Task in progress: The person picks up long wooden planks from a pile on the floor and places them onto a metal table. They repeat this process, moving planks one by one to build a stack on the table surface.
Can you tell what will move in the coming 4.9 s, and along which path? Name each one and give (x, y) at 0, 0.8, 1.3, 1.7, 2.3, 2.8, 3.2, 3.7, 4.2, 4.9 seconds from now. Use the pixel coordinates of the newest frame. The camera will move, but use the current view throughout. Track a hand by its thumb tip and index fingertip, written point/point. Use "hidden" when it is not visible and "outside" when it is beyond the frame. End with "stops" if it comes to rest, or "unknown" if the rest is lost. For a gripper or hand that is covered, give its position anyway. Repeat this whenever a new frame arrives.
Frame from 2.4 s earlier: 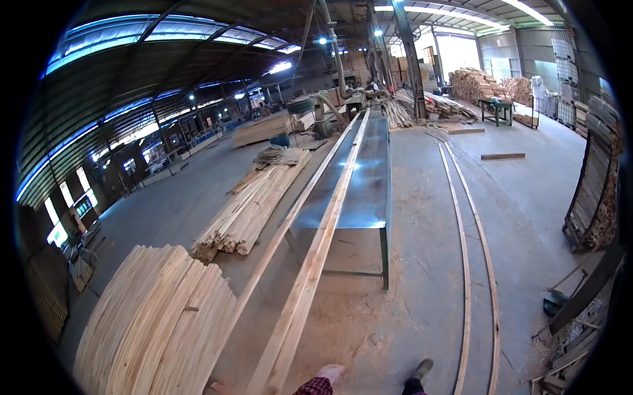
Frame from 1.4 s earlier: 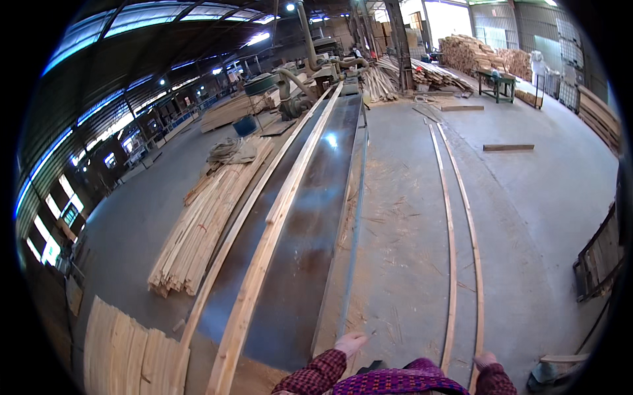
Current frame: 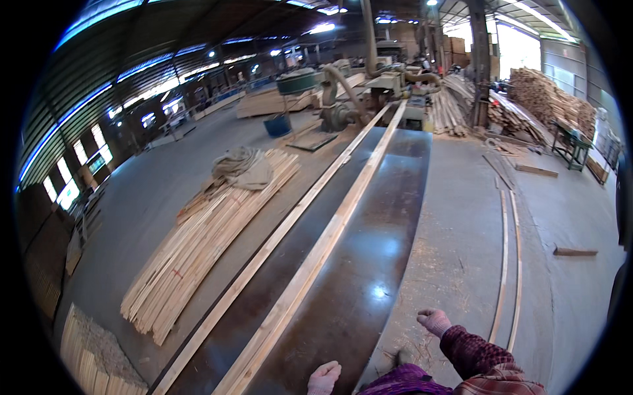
long pale wooden plank: (334, 232) (334, 232) (353, 224) (338, 249) (363, 254) (383, 260) (362, 330) outside outside (358, 344)
long pale wooden plank: (329, 230) (329, 230) (329, 230) (329, 230) (329, 230) (329, 230) (329, 230) (267, 352) (299, 384) (345, 323)
left hand: (340, 367)/(338, 360) (330, 357)/(334, 362) (324, 359)/(332, 363) (327, 361)/(335, 363) outside/(267, 387) outside (342, 358)/(333, 364) (341, 351)/(333, 354) (340, 352)/(331, 351) (346, 358)/(330, 357)
right hand: (417, 319)/(419, 315) (361, 207)/(361, 204) (350, 215)/(342, 210) (331, 241)/(330, 242) (319, 340)/(313, 336) (352, 333)/(349, 329) (363, 307)/(362, 300) (318, 284)/(309, 277) (370, 280)/(364, 276) (345, 280)/(347, 275)

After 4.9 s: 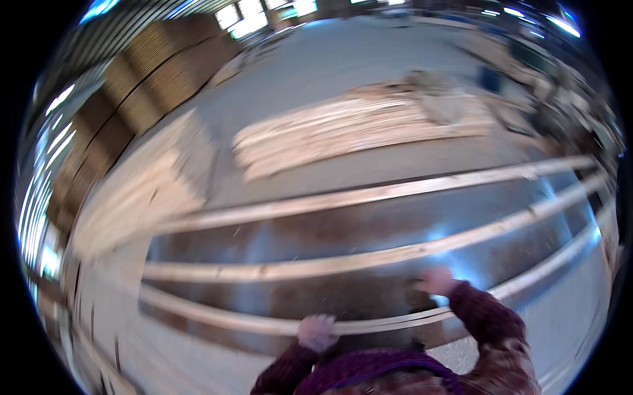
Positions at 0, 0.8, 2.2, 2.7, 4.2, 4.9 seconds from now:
long pale wooden plank: (366, 330) (461, 306) (274, 336) (475, 307) (363, 325) (256, 318)
long pale wooden plank: (366, 323) (467, 298) (272, 332) (478, 300) (365, 319) (247, 316)
long pale wooden plank: (371, 260) (455, 287) (283, 314) (473, 294) (363, 311) (251, 306)
left hand: (338, 337)/(331, 322) (326, 327)/(320, 317) (346, 340)/(340, 323) (313, 331)/(312, 320) (330, 333)/(322, 309) outside
right hand: (416, 287)/(423, 283) (357, 303)/(359, 297) (405, 313)/(412, 309) (430, 330)/(429, 303) (388, 330)/(384, 306) (271, 324)/(262, 295)

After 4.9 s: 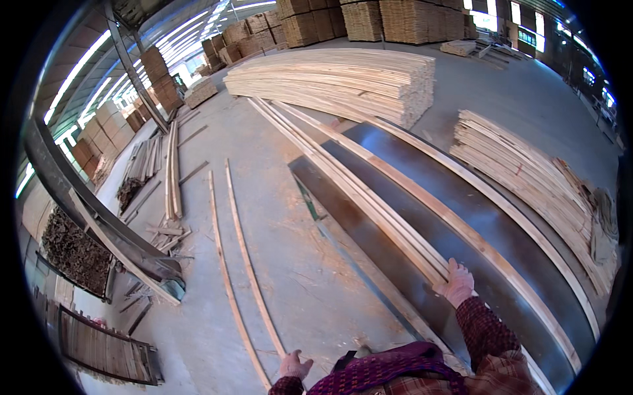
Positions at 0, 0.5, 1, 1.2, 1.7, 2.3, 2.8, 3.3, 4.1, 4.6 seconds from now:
long pale wooden plank: (427, 274) (367, 214) (353, 202) (348, 200) (325, 178) (401, 247) (471, 319) (509, 360) outside (514, 392)
long pale wooden plank: (432, 268) (371, 208) (356, 197) (352, 196) (329, 175) (406, 242) (476, 313) (513, 355) outside (517, 387)
long pale wooden plank: (438, 262) (375, 203) (359, 193) (356, 192) (333, 172) (412, 238) (480, 306) (517, 349) (531, 392) (519, 383)
long reddish wooden plank: (450, 218) (450, 218) (450, 218) (450, 218) (450, 218) (450, 218) (450, 218) (450, 218) (538, 341) (509, 337)
left hand: (314, 361)/(299, 351) (284, 327)/(272, 323) (275, 228)/(269, 222) (285, 177)/(282, 166) (303, 162)/(303, 146) (342, 198)/(358, 184) (429, 287)/(453, 268) (466, 329)/(476, 314) (457, 329)/(466, 306) (457, 328)/(462, 309)
right hand: (436, 289)/(453, 261) (370, 223)/(385, 201) (359, 214)/(370, 199) (360, 217)/(372, 202) (361, 225)/(375, 211) (333, 230)/(346, 218) (340, 360)/(355, 368) (421, 391)/(431, 393) (542, 339)/(545, 332) (518, 322)/(522, 314)

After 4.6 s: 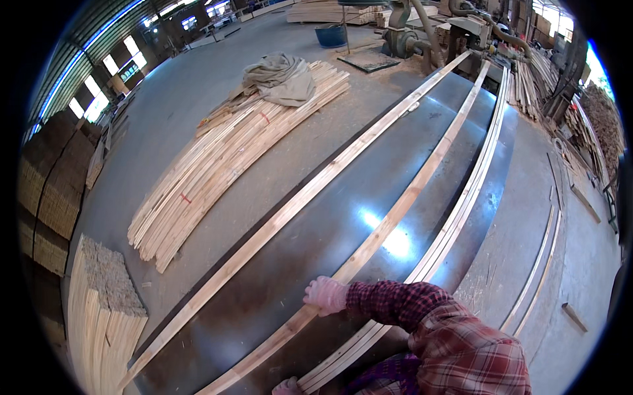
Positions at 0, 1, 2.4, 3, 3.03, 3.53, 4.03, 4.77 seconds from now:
long pale wooden plank: (424, 276) (305, 390) outside outside outside (295, 388) (401, 298) (416, 273)
long pale wooden plank: (418, 274) (299, 386) outside outside outside (289, 384) (396, 293) (411, 268)
long pale wooden plank: (413, 271) (293, 382) (273, 392) (272, 393) (272, 394) (284, 380) (390, 289) (407, 263)
long reddish wooden plank: (351, 269) (281, 339) (256, 366) (267, 381) (268, 382) (280, 376) (384, 285) (402, 258)
left hand: (317, 390)/(297, 381) (325, 382)/(305, 374) (324, 377)/(304, 370) (324, 379)/(294, 367) (323, 379)/(291, 367) (324, 378)/(300, 366) (316, 386)/(288, 368) (312, 387)/(281, 368)
right hand: (324, 309)/(317, 299) (325, 322)/(305, 305) (311, 334)/(311, 323) (364, 312)/(365, 304) (364, 312)/(364, 305) (363, 299)/(370, 295) (344, 330)/(350, 321) (342, 328)/(345, 320)

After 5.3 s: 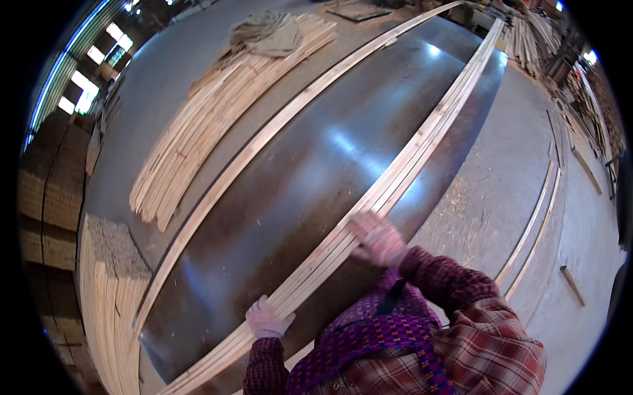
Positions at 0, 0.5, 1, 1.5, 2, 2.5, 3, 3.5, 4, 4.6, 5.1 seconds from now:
long pale wooden plank: (351, 249) (342, 260) (311, 295) (289, 317) (289, 313) (347, 255) (415, 177) (396, 198) (404, 186) (414, 175) (400, 190)
long pale wooden plank: (346, 243) (337, 254) (306, 290) (283, 312) (283, 308) (341, 250) (409, 171) (390, 193) (398, 181) (408, 170) (393, 185)
long pale wooden plank: (341, 237) (332, 249) (301, 285) (278, 307) (277, 304) (335, 245) (403, 165) (384, 189) (392, 176) (402, 164) (388, 179)
long reddish wooden plank: (336, 232) (327, 244) (296, 280) (273, 302) (272, 299) (330, 241) (397, 161) (378, 184) (387, 172) (397, 160) (382, 174)
right hand: (353, 251)/(350, 224) (370, 257)/(365, 226) (349, 227)/(350, 220) (350, 264)/(327, 235) (347, 268)/(326, 242) (340, 272)/(316, 249) (336, 272)/(307, 250) (335, 271)/(309, 250) (335, 271)/(308, 251) (335, 273)/(306, 249) (316, 285)/(286, 264)

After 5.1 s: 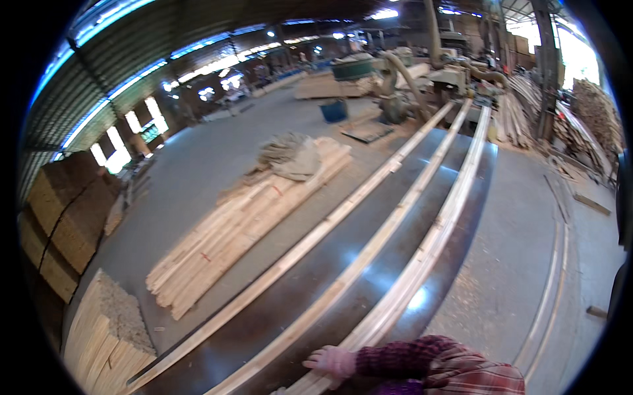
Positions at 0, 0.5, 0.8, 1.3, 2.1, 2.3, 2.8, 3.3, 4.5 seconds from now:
long pale wooden plank: (408, 299) (386, 329) (389, 326) (390, 324) (399, 314) (402, 310) (416, 292) (410, 307) (401, 319)
long pale wooden plank: (402, 295) (380, 325) (384, 322) (384, 320) (393, 310) (396, 306) (412, 288) (404, 304) (396, 316)
long pale wooden plank: (397, 291) (376, 321) (379, 317) (379, 316) (388, 307) (392, 302) (407, 285) (400, 301) (392, 312)
long reddish wooden plank: (392, 287) (371, 318) (375, 313) (374, 313) (384, 304) (387, 299) (403, 282) (395, 298) (388, 309)
long pale wooden plank: (356, 267) (356, 267) (356, 267) (356, 267) (356, 267) (356, 267) (321, 259) (267, 278) (346, 290)
left hand: outside/(282, 389) outside/(283, 389) outside/(270, 389) outside outside outside outside outside outside
right hand: (332, 381)/(306, 363) (334, 388)/(311, 369) (335, 386)/(311, 367) (342, 384)/(316, 364) (320, 360)/(318, 345) (336, 320)/(336, 309) (360, 283)/(357, 273) (295, 351)/(289, 340) (336, 348)/(345, 346)

